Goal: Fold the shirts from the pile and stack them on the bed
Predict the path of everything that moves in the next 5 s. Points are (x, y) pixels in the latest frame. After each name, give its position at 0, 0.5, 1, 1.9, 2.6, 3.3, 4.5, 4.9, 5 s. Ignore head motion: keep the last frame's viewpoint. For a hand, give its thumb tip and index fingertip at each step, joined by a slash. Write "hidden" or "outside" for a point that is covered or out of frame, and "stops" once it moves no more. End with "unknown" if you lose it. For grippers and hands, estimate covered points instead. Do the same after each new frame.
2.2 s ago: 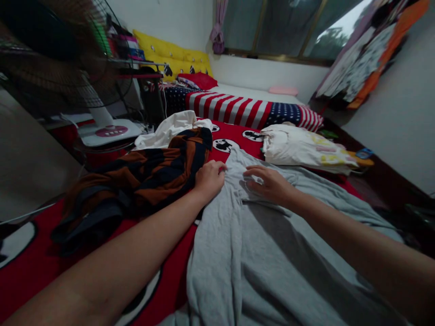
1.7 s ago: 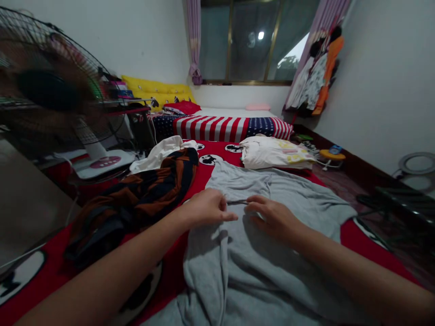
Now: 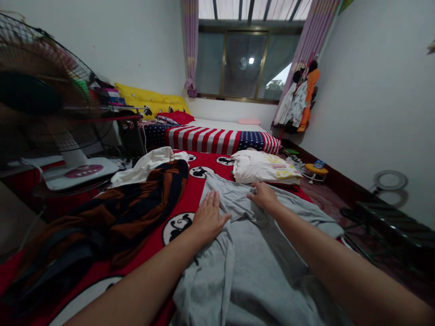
light grey long-sleeved shirt: (251, 243) (259, 244) (258, 247) (247, 259) (248, 260) (237, 271) (232, 265) (236, 260) (236, 258)
left hand: (229, 213)/(218, 192) (235, 222)/(227, 202) (235, 221)/(226, 202) (233, 220)/(236, 195) (234, 217)/(235, 202) (217, 195)/(217, 189) (220, 199)/(217, 188) (221, 199)/(217, 185) (221, 197)/(213, 182)
right hand: (249, 193)/(251, 188) (286, 191)/(286, 191) (328, 215)/(335, 222) (305, 303)/(291, 268) (335, 289)/(334, 290) (288, 265)/(277, 241) outside unknown

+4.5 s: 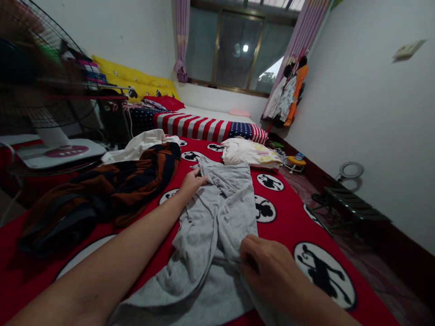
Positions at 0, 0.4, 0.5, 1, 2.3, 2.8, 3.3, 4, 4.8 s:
light grey long-sleeved shirt: (219, 225) (223, 225) (222, 224) (223, 220) (226, 209) (224, 207) (221, 211) (227, 219) (224, 222)
left hand: (211, 177)/(208, 168) (211, 177)/(208, 166) (211, 175)/(205, 163) (211, 173)/(209, 158) (215, 181)/(222, 172) (217, 176)/(222, 170) (217, 180)/(217, 170) (221, 188)/(224, 179) (231, 180)/(232, 178)

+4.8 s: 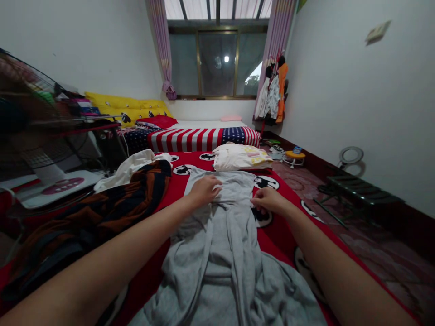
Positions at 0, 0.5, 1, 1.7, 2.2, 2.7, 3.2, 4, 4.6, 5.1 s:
light grey long-sleeved shirt: (219, 234) (222, 236) (221, 230) (221, 230) (221, 230) (224, 233) (225, 232) (225, 229) (219, 237) (214, 248)
left hand: (220, 189)/(222, 187) (251, 182)/(249, 180) (239, 166)/(237, 167) (245, 177)/(243, 170) (244, 203)/(241, 186) (245, 203)/(241, 187) (242, 198)/(242, 185) (195, 176)/(197, 171) (155, 261)/(177, 234) outside
right hand: (250, 202)/(254, 206) (246, 219)/(253, 220) (260, 221)/(263, 223) (264, 228)/(259, 229) (273, 226)/(270, 232) (255, 199)/(255, 200) (249, 195)/(248, 191) (250, 197)/(248, 195) (266, 233)/(251, 222) (310, 323)/(276, 302)

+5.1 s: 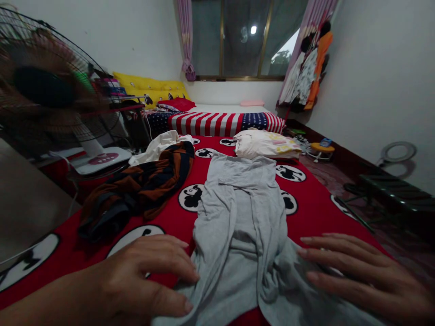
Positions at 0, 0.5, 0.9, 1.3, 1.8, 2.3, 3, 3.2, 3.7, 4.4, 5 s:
light grey long-sleeved shirt: (241, 225) (242, 188) (238, 189) (239, 188) (244, 206) (241, 210) (239, 206) (238, 206) (236, 207) (241, 207) (240, 207)
left hand: (164, 308)/(185, 310) (216, 144)/(217, 152) (213, 179)/(206, 177) (214, 181)/(208, 173) (212, 226)/(212, 216) (210, 176)/(208, 174) (204, 171)/(206, 170) (206, 168)/(205, 172) (225, 174)/(230, 175) (228, 188)/(229, 177) (214, 225)/(196, 221)
right hand: (341, 303)/(307, 279) (285, 156)/(281, 162) (270, 190)/(270, 194) (273, 184)/(275, 188) (309, 247)/(322, 257) (223, 179)/(223, 171) (224, 182)/(228, 181) (223, 175)/(230, 175) (223, 171)/(220, 155) (228, 166)/(230, 164) (232, 161)/(231, 160)

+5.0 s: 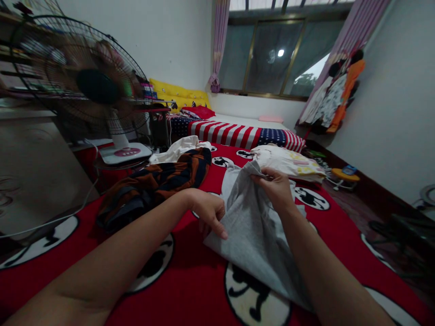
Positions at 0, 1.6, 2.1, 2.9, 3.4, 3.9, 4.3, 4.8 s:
light grey long-sleeved shirt: (255, 226) (256, 228) (260, 228) (267, 232) (253, 223) (259, 230) (263, 231) (265, 227)
right hand: (254, 176)/(252, 174) (252, 172)/(257, 176) (259, 166)/(265, 170) (282, 159)/(286, 163) (260, 177)/(259, 177) (297, 208)/(307, 219) (289, 206)/(288, 204) (298, 207)/(293, 214)

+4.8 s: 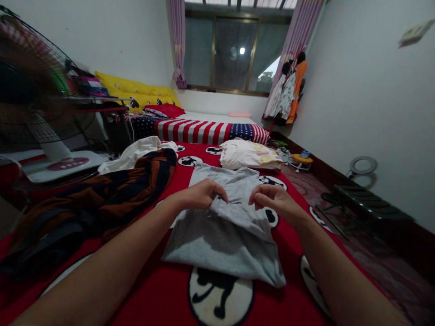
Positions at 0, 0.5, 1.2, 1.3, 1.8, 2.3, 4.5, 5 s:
left hand: (222, 209)/(229, 206) (207, 180)/(199, 182) (202, 196)/(199, 186) (201, 196)/(199, 191) (201, 199)/(207, 189) (200, 196)/(204, 195) (191, 169)/(193, 168) (196, 171)/(198, 170)
right hand: (252, 196)/(252, 203) (254, 192)/(256, 190) (248, 200)/(249, 186) (248, 200)/(252, 182) (260, 198)/(255, 182) (251, 200)/(247, 197) unknown

